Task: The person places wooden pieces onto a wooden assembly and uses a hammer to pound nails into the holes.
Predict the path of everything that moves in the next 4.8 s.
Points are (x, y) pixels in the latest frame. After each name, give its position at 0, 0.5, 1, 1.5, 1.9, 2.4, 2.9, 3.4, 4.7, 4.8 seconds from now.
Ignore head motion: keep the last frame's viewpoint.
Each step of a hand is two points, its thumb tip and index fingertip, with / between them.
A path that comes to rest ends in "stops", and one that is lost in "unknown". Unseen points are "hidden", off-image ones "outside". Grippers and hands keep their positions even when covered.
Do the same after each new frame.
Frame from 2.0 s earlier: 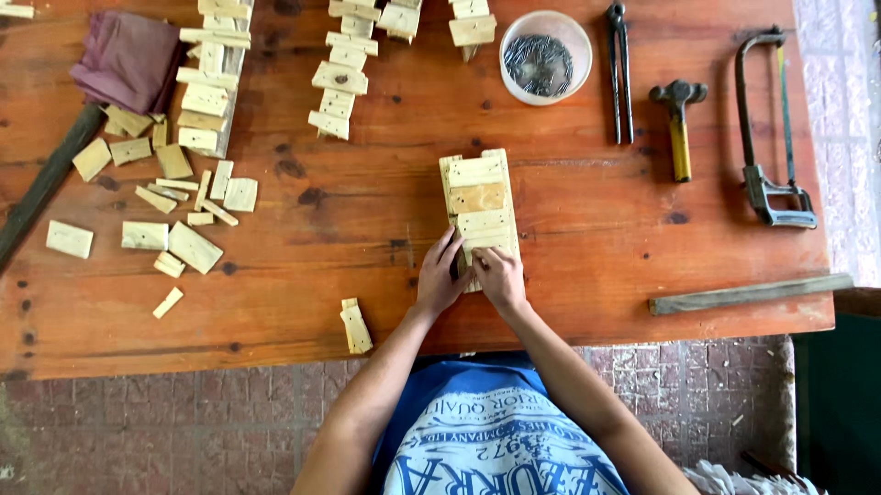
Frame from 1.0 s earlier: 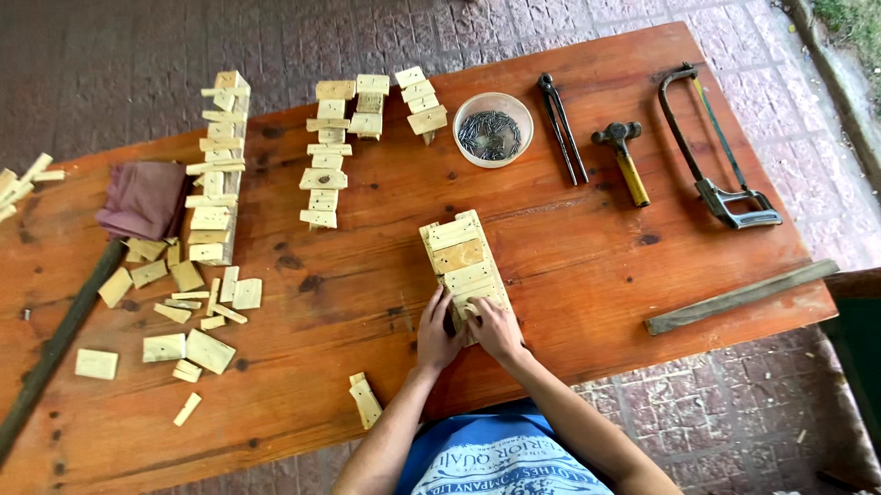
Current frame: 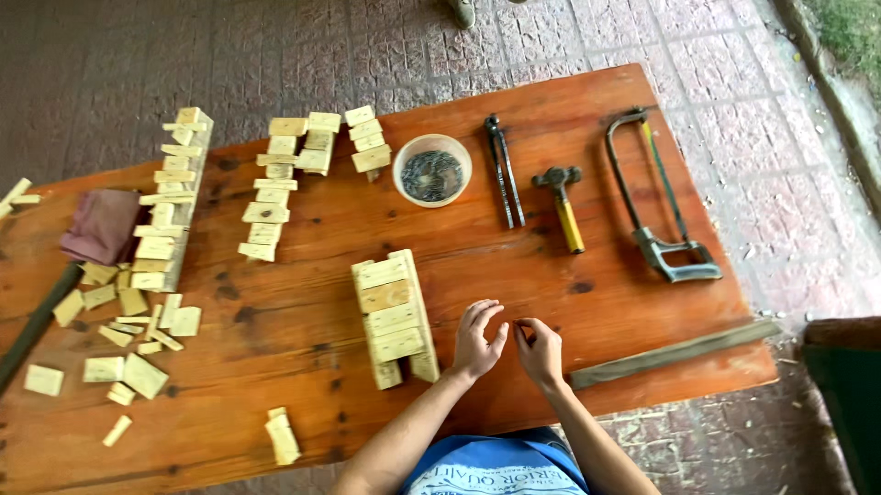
hammer with yellow handle: (564, 206) (564, 206) (564, 206) (562, 202) (567, 201) (567, 249) (493, 344) (441, 398) (412, 384) (407, 385)
left hand: (506, 323)/(502, 309) (553, 288)/(551, 293) (570, 260)/(561, 254) (567, 249)/(553, 240) (565, 252)/(553, 241) (542, 292)/(543, 284) (415, 383)/(412, 375) (383, 373)/(381, 360) (381, 355)/(382, 354) (381, 356)/(380, 356)
right hand: (516, 325)/(514, 320) (570, 304)/(565, 302) (570, 240)/(582, 234) (548, 227)/(571, 214) (564, 219)/(572, 218) (558, 270)/(568, 277) (490, 365)/(501, 374) (444, 425)/(448, 426) (416, 409)/(422, 388) (412, 408)/(415, 384)

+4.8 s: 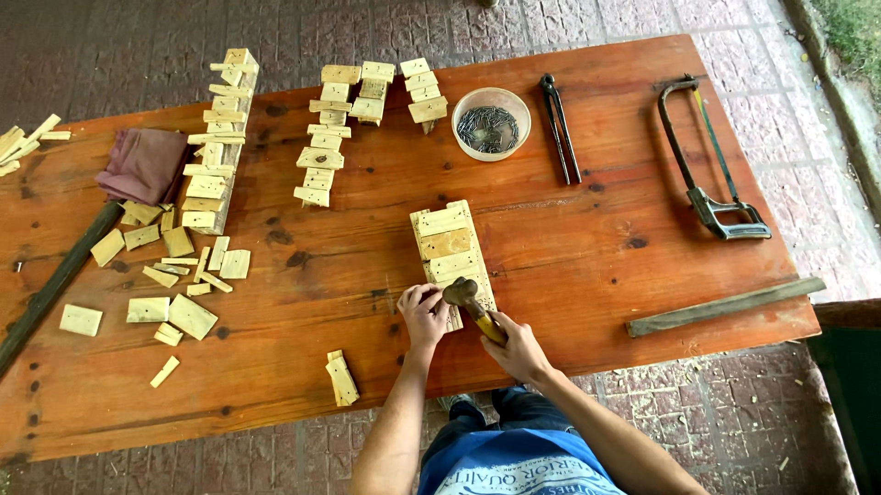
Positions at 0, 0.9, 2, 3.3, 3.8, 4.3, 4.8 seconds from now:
hammer with yellow handle: (482, 316) (472, 314) (476, 314) (470, 315) (474, 318) (501, 316) (582, 264)
left hand: (446, 294)/(446, 293) (445, 295)/(443, 299) (443, 296)/(444, 296) (449, 307)/(437, 291) (449, 301)/(439, 289) (445, 289)/(438, 284) (560, 240)/(557, 238)
right hand: (484, 340)/(486, 319) (478, 337)/(474, 309) (478, 338)/(479, 309) (479, 336)/(476, 310) (478, 340)/(479, 313) (499, 344)/(504, 315) (590, 291)/(580, 266)

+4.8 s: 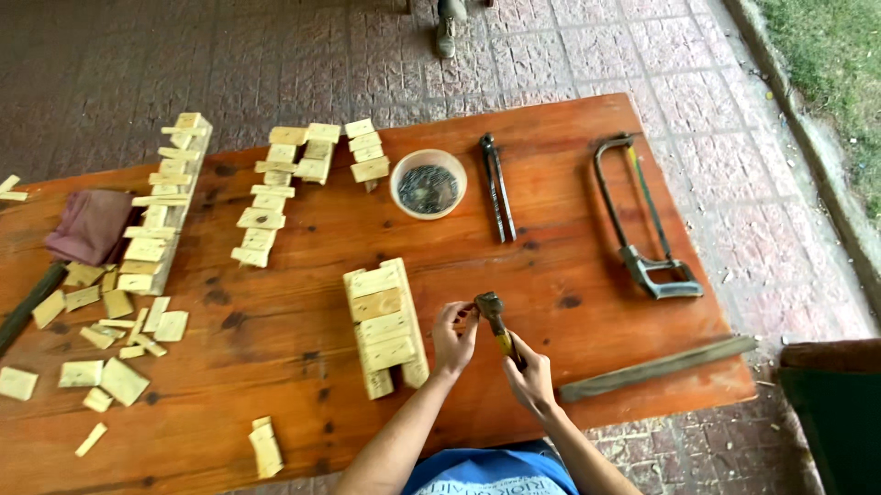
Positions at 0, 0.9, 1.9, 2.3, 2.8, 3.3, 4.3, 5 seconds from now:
hammer with yellow handle: (501, 333) (568, 250) (544, 197) stops
left hand: (476, 311)/(476, 306) (543, 254)/(541, 248) (539, 253)/(540, 251) (540, 250)/(542, 245) (530, 284)/(530, 284) (498, 322)/(500, 321) (369, 408)/(357, 390) (378, 394)/(355, 380)
right hand: (509, 361)/(503, 333) (569, 268)/(579, 245) (543, 207)/(548, 188) (546, 216)/(554, 196) (548, 295)/(545, 284) (502, 344)/(496, 344) (427, 399)/(427, 381) (414, 393)/(422, 376)

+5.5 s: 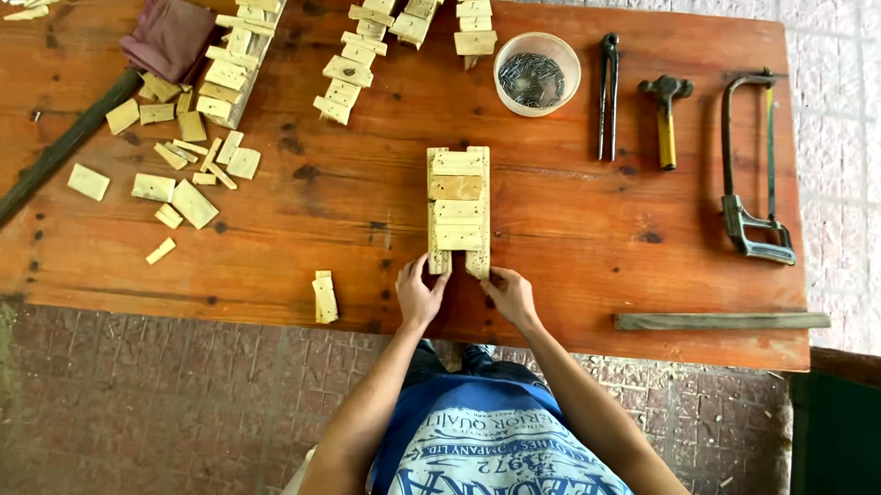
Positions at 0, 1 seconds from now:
right hand: (481, 284)/(489, 269) (502, 292)/(508, 284)

